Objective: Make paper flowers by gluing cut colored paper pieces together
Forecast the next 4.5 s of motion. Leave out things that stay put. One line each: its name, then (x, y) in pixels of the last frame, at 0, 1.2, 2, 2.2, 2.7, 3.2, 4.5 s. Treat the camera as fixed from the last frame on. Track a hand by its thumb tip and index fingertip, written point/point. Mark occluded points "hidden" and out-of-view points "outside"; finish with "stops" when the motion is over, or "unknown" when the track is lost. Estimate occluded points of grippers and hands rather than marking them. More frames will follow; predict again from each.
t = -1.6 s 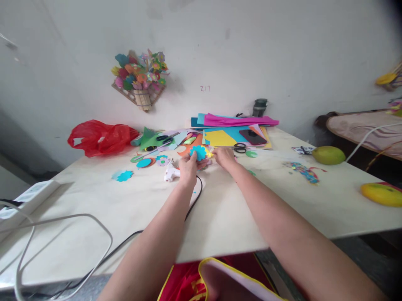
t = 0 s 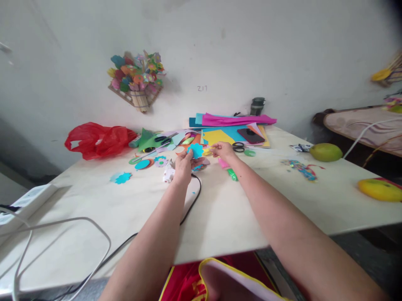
blue paper flower: (196, 150) (213, 146) (210, 147) (208, 146) (207, 146) (210, 146) (198, 153)
left hand: (194, 147)/(195, 151) (210, 145)/(209, 148) (206, 146)/(207, 149) (204, 147)/(206, 148) (203, 148)/(206, 147) (206, 148)/(210, 147) (196, 149)/(198, 153)
right hand: (208, 150)/(211, 149) (211, 151)/(212, 152) (212, 153)/(212, 154) (213, 151)/(211, 152) (227, 127)/(226, 133) (215, 139)/(218, 139) (208, 148)/(213, 147)

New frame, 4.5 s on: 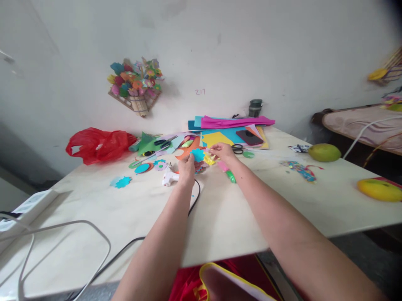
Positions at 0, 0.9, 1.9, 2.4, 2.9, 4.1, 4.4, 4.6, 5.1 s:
blue paper flower: (197, 156) (188, 152) (191, 153) stops
left hand: (195, 152)/(197, 155) (185, 150)/(188, 153) (187, 151)/(189, 152) (188, 151)/(190, 154) stops
right hand: (207, 151)/(212, 149) (206, 153)/(205, 151) stops

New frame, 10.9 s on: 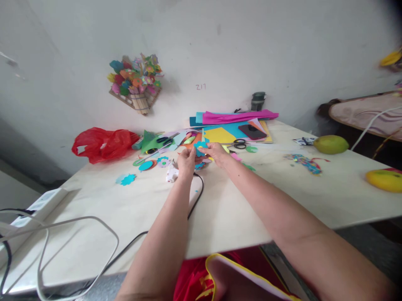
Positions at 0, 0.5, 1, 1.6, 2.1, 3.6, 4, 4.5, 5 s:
right hand: (195, 149)/(200, 151) (197, 146)/(201, 150) (199, 144)/(202, 150) (196, 148)/(199, 149) (198, 147)/(201, 150) (198, 148)/(201, 151) (197, 149)/(201, 151) (199, 148)/(201, 151) (202, 142)/(204, 149)

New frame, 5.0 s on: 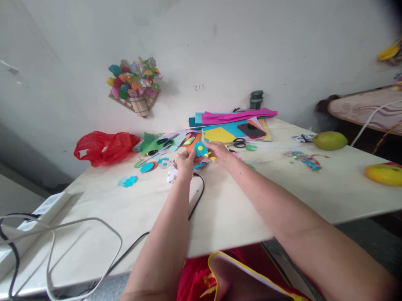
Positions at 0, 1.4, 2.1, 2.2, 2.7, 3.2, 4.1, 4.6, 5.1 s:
left hand: (197, 147)/(196, 154) (203, 151)/(199, 155) (203, 153)/(200, 158) (204, 153)/(201, 159) (202, 153)/(201, 158) stops
right hand: (202, 142)/(204, 149) (199, 147)/(203, 150) (199, 147)/(203, 149) (199, 146)/(202, 148) (198, 149)/(203, 150) (199, 149)/(206, 150) (199, 147)/(202, 149) (199, 148)/(202, 150) (200, 144)/(201, 148)

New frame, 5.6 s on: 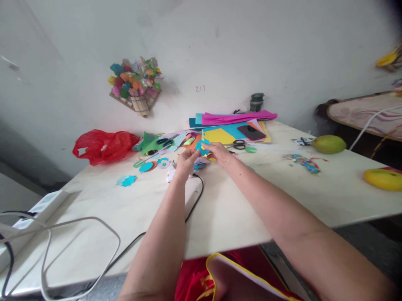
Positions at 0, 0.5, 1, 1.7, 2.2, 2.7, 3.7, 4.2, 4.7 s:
blue paper flower: (202, 148) (202, 148) (202, 149) (203, 150) (203, 151) (201, 150) (171, 160) (159, 165) (160, 167)
small yellow paper circle: (203, 147) (202, 148) (202, 149) hidden hidden (201, 150) hidden hidden (160, 167)

